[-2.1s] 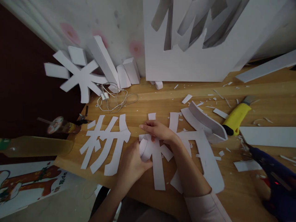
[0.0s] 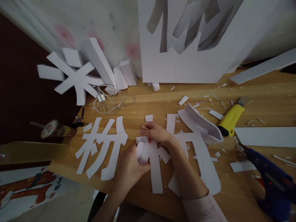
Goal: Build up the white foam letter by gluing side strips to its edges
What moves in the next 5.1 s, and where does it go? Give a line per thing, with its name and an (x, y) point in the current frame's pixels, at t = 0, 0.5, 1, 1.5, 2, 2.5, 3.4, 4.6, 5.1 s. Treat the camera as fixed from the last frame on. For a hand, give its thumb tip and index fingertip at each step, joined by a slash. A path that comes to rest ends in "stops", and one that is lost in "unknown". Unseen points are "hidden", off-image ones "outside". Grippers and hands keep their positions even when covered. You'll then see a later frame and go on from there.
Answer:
right hand: (135, 133)/(148, 131) (134, 133)/(143, 133) (134, 134)/(145, 133) (133, 137)/(144, 132) (133, 142)/(141, 137) (133, 143)/(141, 141) stops

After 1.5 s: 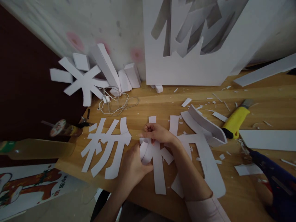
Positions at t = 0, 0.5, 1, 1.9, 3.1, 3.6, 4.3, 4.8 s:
right hand: (137, 138)/(148, 133) (137, 142)/(144, 138) (137, 143)/(144, 142) (137, 146)/(146, 142) (137, 146)/(145, 142) stops

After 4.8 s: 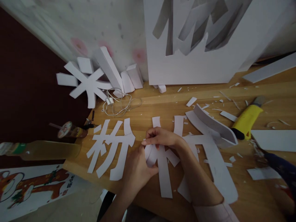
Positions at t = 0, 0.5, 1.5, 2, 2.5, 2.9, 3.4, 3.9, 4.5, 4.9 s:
small rectangular white foam piece: hidden outside outside outside outside (188, 146) (173, 143) (170, 164) (172, 163) (202, 121)
left hand: (154, 163)/(148, 152) (153, 162)/(150, 151) (155, 163)/(152, 155) (152, 163)/(151, 158) unknown
right hand: (141, 145)/(150, 143) (140, 145)/(147, 142) (266, 220)/(252, 199) unknown

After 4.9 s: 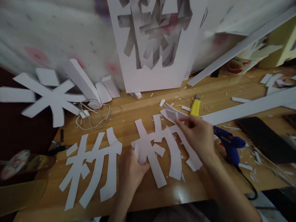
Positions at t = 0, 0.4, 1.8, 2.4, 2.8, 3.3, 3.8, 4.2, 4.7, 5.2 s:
small rectangular white foam piece: (172, 115) (148, 158) (155, 134) (146, 150) (150, 146) (152, 152) (157, 141) (164, 130) (178, 126) (151, 149)
right hand: (173, 127)/(173, 128) (162, 141)/(160, 143) (156, 135)/(156, 138) (151, 145)/(153, 147) (151, 148)/(157, 148) (151, 152)/(155, 149) (150, 144)/(155, 139) (149, 138)/(153, 136) (145, 140)/(149, 141) (149, 143)/(154, 142)

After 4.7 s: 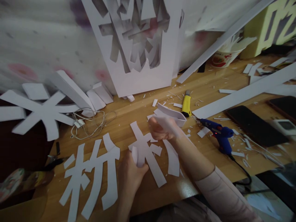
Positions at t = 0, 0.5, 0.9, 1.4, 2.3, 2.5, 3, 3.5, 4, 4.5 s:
small rectangular white foam piece: (165, 124) (142, 149) (148, 148) (158, 148) (135, 146) (139, 146) (137, 150) (151, 150) (138, 155) (139, 133)
right hand: (140, 141)/(144, 141) (143, 144)/(148, 142) (147, 144)/(151, 141) (149, 141)/(152, 140) (139, 143)/(144, 144) (139, 144)/(146, 143) (140, 143)/(145, 142) (142, 141)/(144, 141) (138, 143)/(142, 144) (140, 135)/(144, 137)

